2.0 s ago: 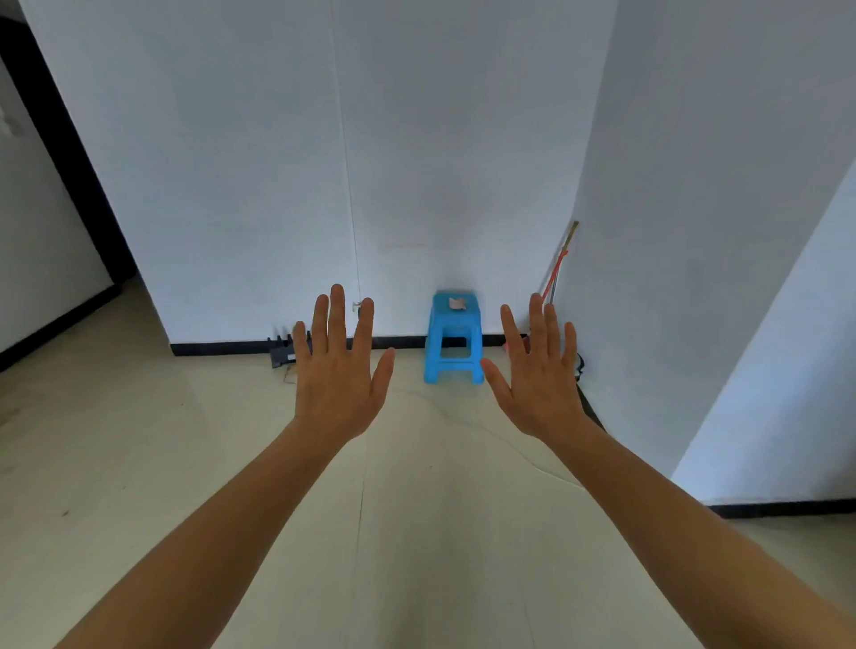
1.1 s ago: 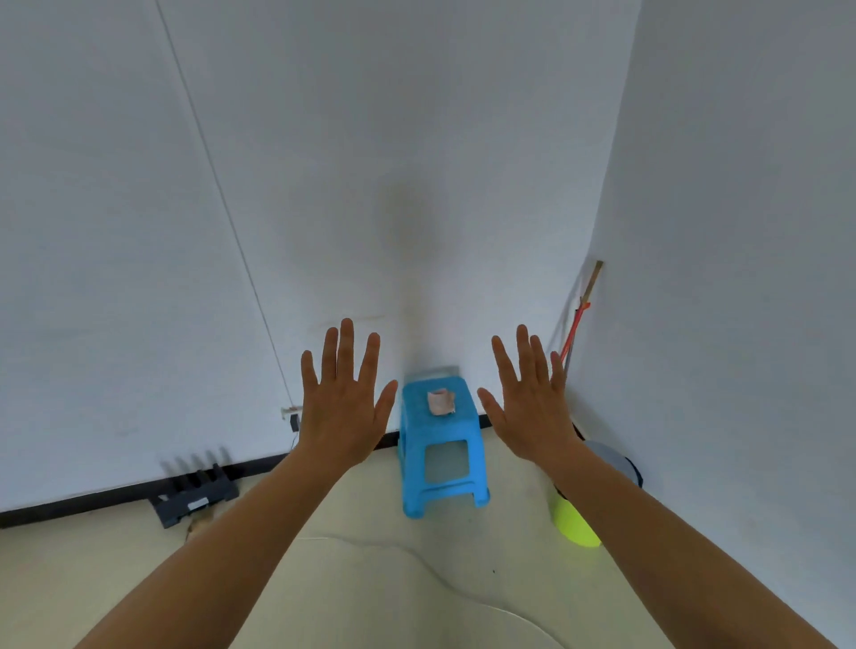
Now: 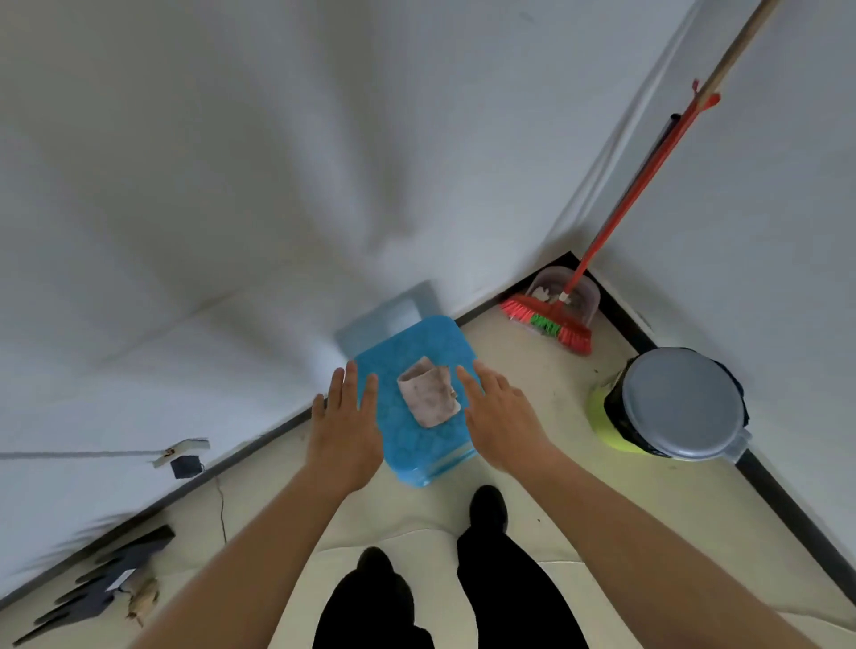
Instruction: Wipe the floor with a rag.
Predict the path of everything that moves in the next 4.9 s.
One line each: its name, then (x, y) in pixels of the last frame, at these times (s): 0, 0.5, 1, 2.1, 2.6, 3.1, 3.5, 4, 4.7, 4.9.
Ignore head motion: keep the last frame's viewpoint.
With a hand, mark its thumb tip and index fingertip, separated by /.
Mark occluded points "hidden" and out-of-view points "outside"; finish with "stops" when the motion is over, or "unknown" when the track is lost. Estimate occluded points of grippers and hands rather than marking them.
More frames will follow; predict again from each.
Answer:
folded pale gray rag: (428, 392) (428, 392) (503, 373) hidden hidden hidden hidden hidden hidden hidden
left hand: (371, 418)/(368, 368) (374, 439)/(386, 404) (378, 378)/(404, 346) unknown
right hand: (471, 409)/(461, 361) (447, 448)/(427, 416) (520, 397)/(512, 383) unknown

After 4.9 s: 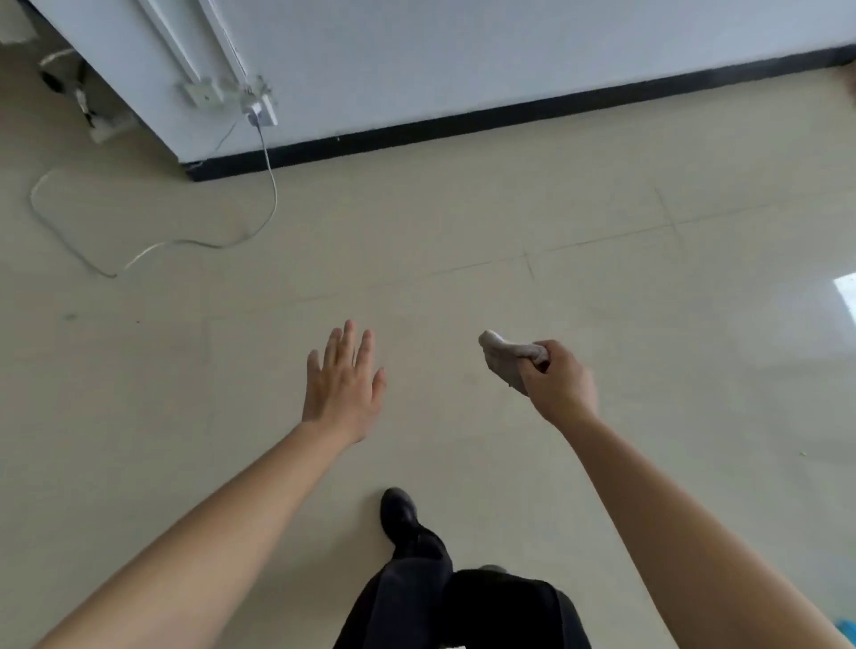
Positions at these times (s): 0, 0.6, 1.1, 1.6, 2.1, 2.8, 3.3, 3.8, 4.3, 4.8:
folded pale gray rag: (510, 359) (443, 394) (410, 402) (407, 414) (431, 367) (450, 368) (447, 333) (422, 330) (402, 297) (388, 292)
left hand: (380, 365)/(365, 327) (394, 405)/(383, 391) (378, 379)/(369, 367) (375, 384)/(368, 371) (377, 385)/(369, 371) (378, 388)/(370, 373) (374, 388)/(370, 374) (365, 363)/(361, 348) (359, 335)/(355, 321) (358, 336)/(353, 322)
right hand: (527, 356)/(527, 352) (447, 392)/(448, 389) (418, 420)/(413, 412) (421, 434)/(406, 419) (434, 384)/(428, 370) (450, 387)/(445, 372) (438, 349)/(438, 334) (422, 344)/(417, 332) (403, 311)/(398, 299) (392, 303)/(385, 292)

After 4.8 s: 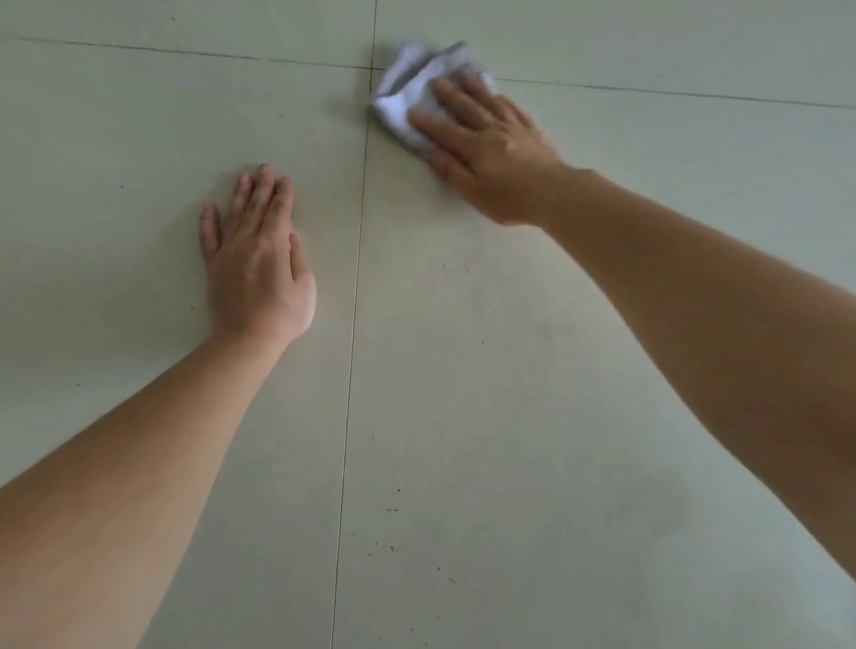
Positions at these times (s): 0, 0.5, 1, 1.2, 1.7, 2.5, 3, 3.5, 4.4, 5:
folded pale gray rag: (431, 96) (396, 346) (668, 116) (611, 212) (735, 254) (826, 112) (612, 391) (772, 421) (660, 611) outside
left hand: (281, 237)/(275, 178) (282, 235)/(277, 179) (283, 236)/(278, 183) (290, 235)/(281, 184) (518, 260)/(501, 199) (517, 270)/(499, 218) (512, 268)/(502, 217) (463, 455)/(451, 390) (560, 443)/(558, 382) (603, 473)/(590, 410)
right hand: (434, 146)/(420, 104) (433, 406)/(394, 365) (625, 151)/(638, 113) (572, 273)/(575, 222) (702, 307)/(703, 257) (782, 148)/(786, 116) (598, 463)/(582, 402) (714, 458)/(724, 403) outside/(623, 611) outside

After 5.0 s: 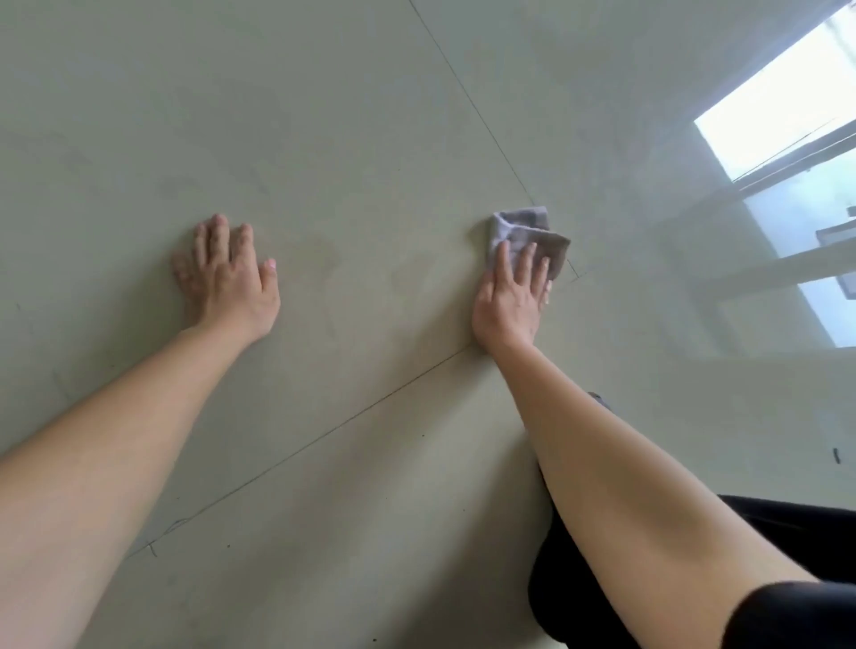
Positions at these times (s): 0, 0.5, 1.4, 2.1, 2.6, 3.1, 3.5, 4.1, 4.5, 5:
folded pale gray rag: (527, 246) (519, 176) (480, 104) outside outside (303, 37) (512, 116) (598, 77) (532, 48) (439, 50)
left hand: (263, 262)/(236, 228) (232, 264)/(216, 229) (223, 198)/(198, 161) (232, 129)/(193, 101) (232, 128)/(191, 103) (237, 130)/(197, 106) (231, 130)/(186, 108) (467, 145)/(442, 104) (449, 144)/(418, 105) (452, 146)/(418, 108)
right hand: (491, 272)/(507, 239) (496, 203)/(503, 179) (448, 135)/(461, 104) (337, 34)/(341, 3) outside (324, 72)/(293, 46) (501, 161)/(492, 131) (572, 102)/(568, 84) (538, 83)/(520, 65) (460, 94)/(428, 73)

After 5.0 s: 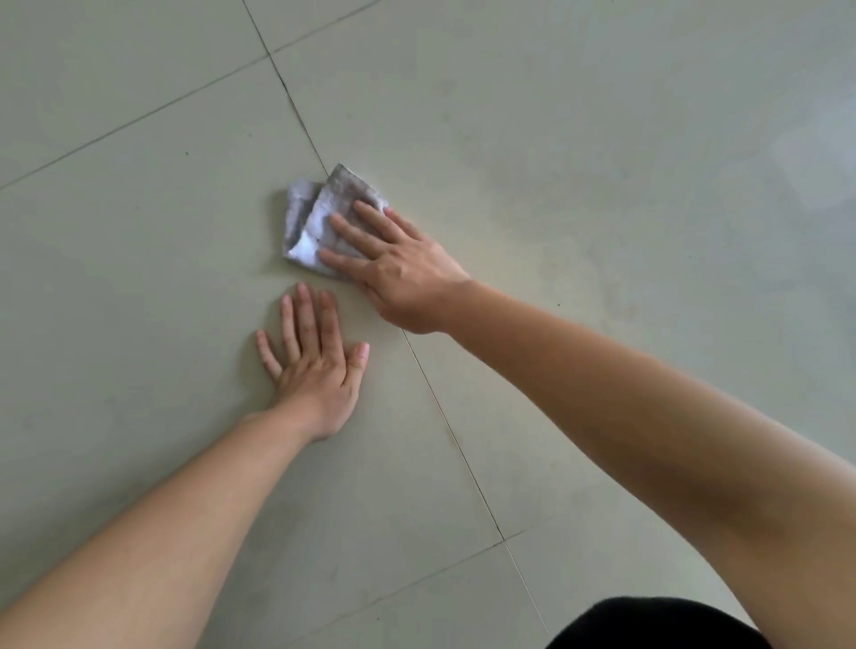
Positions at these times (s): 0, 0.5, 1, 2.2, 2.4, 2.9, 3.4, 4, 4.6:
folded pale gray rag: (336, 222) (470, 126) (583, 264) (666, 354) (571, 276) (510, 64) outside (468, 213) (569, 254)
left hand: (358, 341)/(317, 292) (361, 340)/(318, 290) (361, 346)/(321, 294) (354, 368)/(367, 332) (338, 294)/(325, 248) (332, 243)/(284, 185) (325, 236)/(278, 181) (340, 248)/(307, 189) (481, 252)/(470, 194)
right hand: (365, 278)/(326, 251) (456, 187)/(443, 142) (557, 320)/(557, 270) (611, 391)/(637, 341) (527, 329)/(542, 273) (481, 109)/(488, 69) outside (470, 264)/(456, 224) (560, 304)/(548, 261)

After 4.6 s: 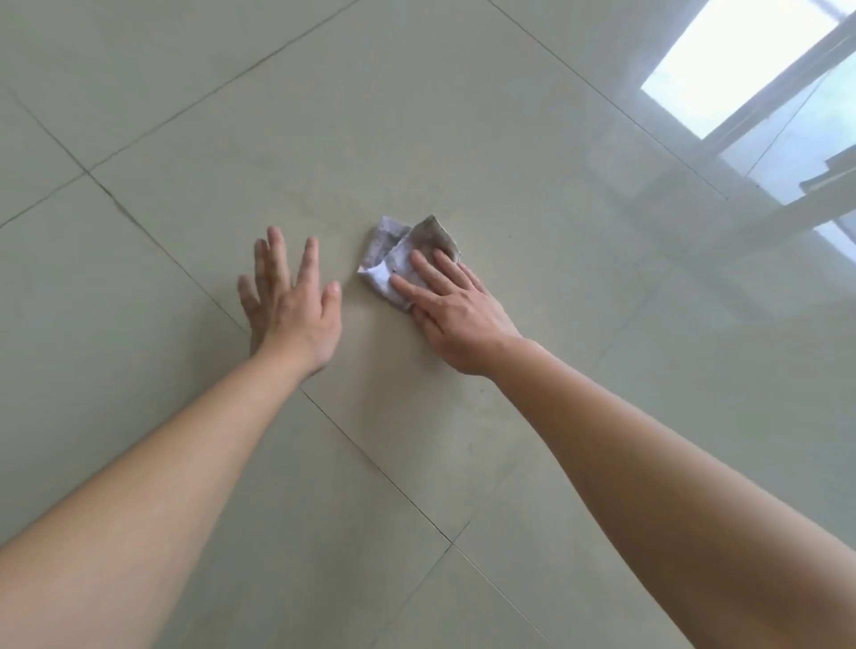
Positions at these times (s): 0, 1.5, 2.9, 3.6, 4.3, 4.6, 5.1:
folded pale gray rag: (408, 261) (491, 365) (414, 75) (282, 63) (406, 72) (527, 51) (600, 76)
left hand: (333, 282)/(307, 237) (390, 304)/(356, 253) (369, 166)/(300, 141) (425, 178)/(301, 129) (431, 183)/(306, 126) (426, 188)/(319, 130) (416, 234)/(410, 211)
right hand: (417, 303)/(396, 273) (480, 422)/(471, 367) (416, 113)/(400, 91) (303, 91)/(274, 73) (425, 103)/(400, 83) (508, 84)/(503, 59) (580, 106)/(580, 80)

